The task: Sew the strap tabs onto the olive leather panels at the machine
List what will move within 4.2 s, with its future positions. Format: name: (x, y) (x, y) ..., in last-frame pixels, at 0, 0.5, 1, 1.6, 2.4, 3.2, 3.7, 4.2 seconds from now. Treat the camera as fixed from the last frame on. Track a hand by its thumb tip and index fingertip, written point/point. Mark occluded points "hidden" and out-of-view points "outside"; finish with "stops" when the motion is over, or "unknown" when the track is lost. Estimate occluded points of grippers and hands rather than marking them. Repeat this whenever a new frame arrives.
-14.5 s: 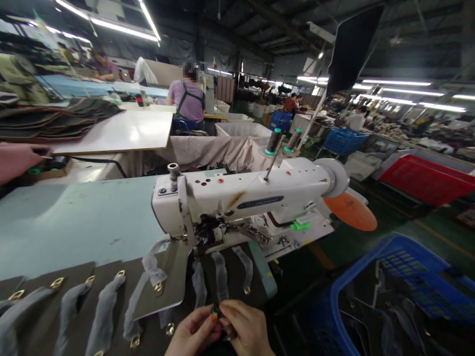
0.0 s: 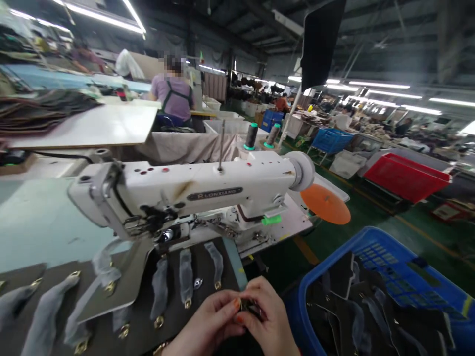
metal bobbin wound with dark thread: (243, 304) (192, 316) (185, 308) (175, 297) (196, 297) (197, 286) (169, 295) (166, 300)
pink thread snips: (252, 307) (232, 255) (230, 250) stops
left hand: (241, 301)/(249, 301) (190, 319)/(196, 309) (167, 306)/(180, 291) (168, 304)/(173, 291) (181, 303)/(190, 300) (177, 301)/(184, 296) (171, 290)/(177, 286) (168, 295)/(175, 295)
right hand: (238, 315)/(236, 304) (232, 258)/(229, 250) (224, 268)/(220, 262) (175, 299)/(173, 290) (198, 303)/(195, 290) (198, 291)/(196, 279) (186, 292)/(182, 296) (183, 283)/(176, 293)

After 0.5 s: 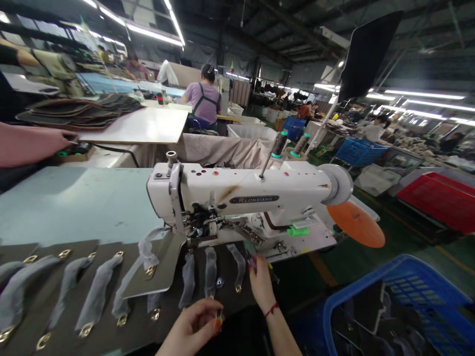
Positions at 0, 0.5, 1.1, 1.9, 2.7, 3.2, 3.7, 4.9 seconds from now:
metal bobbin wound with dark thread: (220, 316) (214, 306) (207, 294) (221, 297) (220, 286) (202, 290) (202, 296) (198, 260)
left hand: (219, 319)/(222, 310) (199, 301)/(210, 288) (201, 299)/(205, 288) (211, 300)/(217, 299) (207, 298)/(210, 294) (205, 287)/(208, 283) (204, 291)/(209, 292) (169, 288)/(173, 281)
right hand: (254, 265)/(250, 256) (250, 274)/(245, 267) (209, 296)/(203, 286) (223, 304)/(219, 290) (222, 292)/(220, 280) (219, 291)/(213, 294) (216, 282)/(210, 291) (201, 263)/(202, 261)

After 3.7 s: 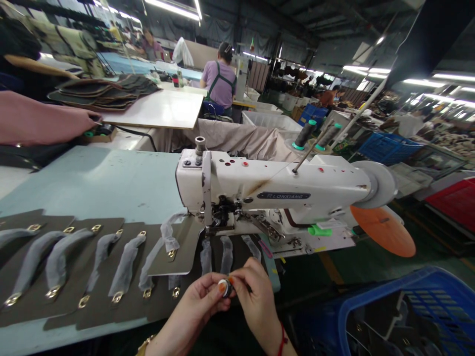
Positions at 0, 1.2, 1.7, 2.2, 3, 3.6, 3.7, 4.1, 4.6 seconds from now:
metal bobbin wound with dark thread: (223, 287) (218, 251) hidden hidden hidden hidden hidden (218, 248) hidden
left hand: (226, 283)/(230, 284) (194, 277)/(196, 269) unknown
right hand: (237, 275)/(231, 283) (222, 254)/(221, 252) (225, 222)/(223, 223) (225, 225)/(224, 224) (224, 225)/(222, 223) (230, 231)/(227, 227) (231, 233)/(229, 229) (221, 250)/(219, 247) (223, 222)/(220, 226)

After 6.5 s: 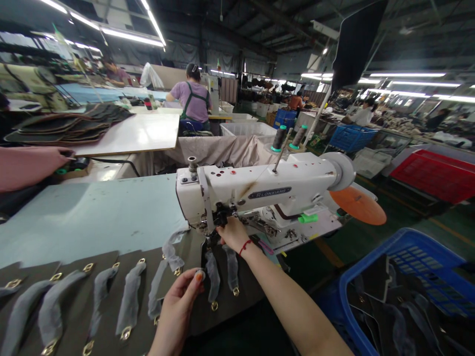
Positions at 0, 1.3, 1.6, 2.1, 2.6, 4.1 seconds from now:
left hand: (201, 278)/(199, 271) (214, 276)/(215, 272) (211, 279)/(212, 276) (209, 281)/(211, 278) (211, 281)/(214, 280) (210, 286)/(215, 288)
right hand: (221, 228)/(220, 236) (226, 226)/(224, 224) (218, 230)/(218, 231) stops

